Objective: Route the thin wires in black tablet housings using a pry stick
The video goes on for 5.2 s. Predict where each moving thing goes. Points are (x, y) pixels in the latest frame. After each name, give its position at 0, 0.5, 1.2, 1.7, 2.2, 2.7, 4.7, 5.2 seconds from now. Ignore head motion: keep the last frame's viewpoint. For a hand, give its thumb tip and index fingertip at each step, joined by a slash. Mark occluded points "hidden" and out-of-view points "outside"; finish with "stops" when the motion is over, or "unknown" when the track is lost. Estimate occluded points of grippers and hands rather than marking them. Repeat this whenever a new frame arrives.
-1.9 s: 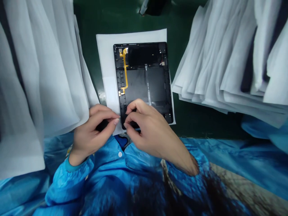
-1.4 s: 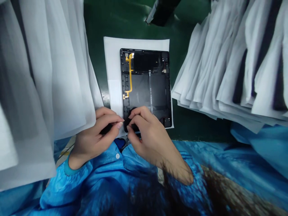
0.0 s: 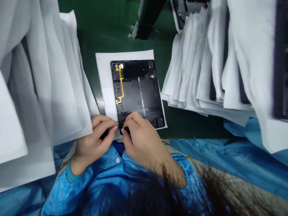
black tablet housing with yellow flex cable: (137, 95) (138, 94) (139, 94) (139, 93) (139, 92) (140, 92) (140, 93) (146, 92)
left hand: (112, 127)/(117, 125) (114, 127)/(119, 124) (115, 128)/(120, 124) (114, 128)/(119, 124) (115, 127)/(120, 124) (116, 128)/(122, 125) (115, 133)/(123, 132) unknown

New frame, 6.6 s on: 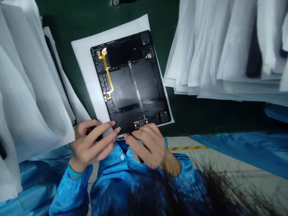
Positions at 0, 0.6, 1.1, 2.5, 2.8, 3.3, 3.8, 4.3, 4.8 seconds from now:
black pry stick: (136, 152) (144, 155) (147, 150) (144, 150) (144, 150) (144, 149) (145, 148) (138, 140) (131, 134)
left hand: (110, 134)/(117, 129) (112, 135)/(122, 126) (115, 135)/(126, 126) (115, 134)/(127, 125) (113, 135)/(121, 126) (113, 134)/(115, 131) (114, 135)/(121, 128) (117, 135)/(125, 129) (118, 134)/(116, 127)
right hand: (133, 140)/(125, 138) (135, 143)/(129, 141) (138, 139)/(135, 141) (137, 137)/(133, 137) (136, 137)/(132, 136) (138, 137)/(133, 136) (138, 136)/(133, 136) (129, 135)/(124, 136) (121, 131)/(116, 134)

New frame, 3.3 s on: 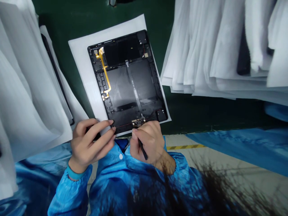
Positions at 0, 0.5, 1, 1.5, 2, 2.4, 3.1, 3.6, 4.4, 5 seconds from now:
black tablet housing with yellow flex cable: (127, 82) (127, 82) (126, 83) (123, 85) (123, 86) (123, 86) (124, 85) (125, 84) stops
black pry stick: (142, 147) (143, 146) (136, 137) (129, 132) (128, 133) (131, 133) (137, 130) (146, 127) (150, 126) (147, 138)
left hand: (111, 132)/(113, 129) (112, 134)/(118, 126) (115, 134)/(122, 127) (116, 133)/(114, 125) (116, 132)/(113, 126) (115, 131)/(112, 126) (112, 131)/(120, 127) (111, 132)/(123, 127) (113, 133)/(122, 127) (115, 132)/(128, 124)
right hand: (135, 135)/(130, 134) (136, 134)/(131, 134) (126, 133)/(121, 133) (119, 129)/(114, 132) (118, 129)/(113, 132) (122, 128)/(116, 132) (129, 127)/(121, 131) (135, 124)/(130, 128) (139, 124)/(135, 128) (136, 132)/(131, 133)

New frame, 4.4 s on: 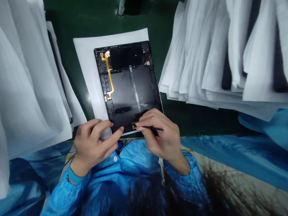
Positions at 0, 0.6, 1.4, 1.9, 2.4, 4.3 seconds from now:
black pry stick: (150, 128) (147, 140) (133, 150) (148, 147) (142, 149) (124, 152)
left hand: (112, 134)/(122, 128) (113, 133)/(127, 126) (118, 134)/(127, 125) (114, 135)/(121, 127) (113, 133)/(117, 128) (93, 143)/(101, 141)
right hand: (139, 125)/(136, 129) (136, 133)/(131, 134) (130, 138)/(130, 142) (136, 139)/(134, 136) (133, 135)/(131, 137) (116, 145)/(116, 147)

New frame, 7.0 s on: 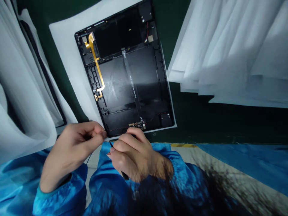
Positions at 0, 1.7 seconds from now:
black tablet housing with yellow flex cable: (125, 71) (117, 85)
left hand: (106, 134)/(102, 143) (95, 137)/(88, 120)
right hand: (112, 152)/(114, 157) (175, 142)/(171, 124)

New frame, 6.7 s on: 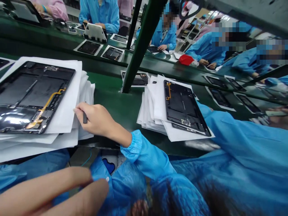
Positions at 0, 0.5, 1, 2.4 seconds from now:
black pry stick: (85, 117) (82, 98) (71, 87) (146, 123)
black tablet housing with yellow flex cable: (31, 96) (31, 96) (28, 98) (121, 129)
white foam sheet: (37, 96) (29, 97) (29, 98) (125, 122)
right hand: (73, 110)/(76, 113) (65, 93)/(77, 104) (58, 84)/(70, 91) (137, 115)/(145, 124)

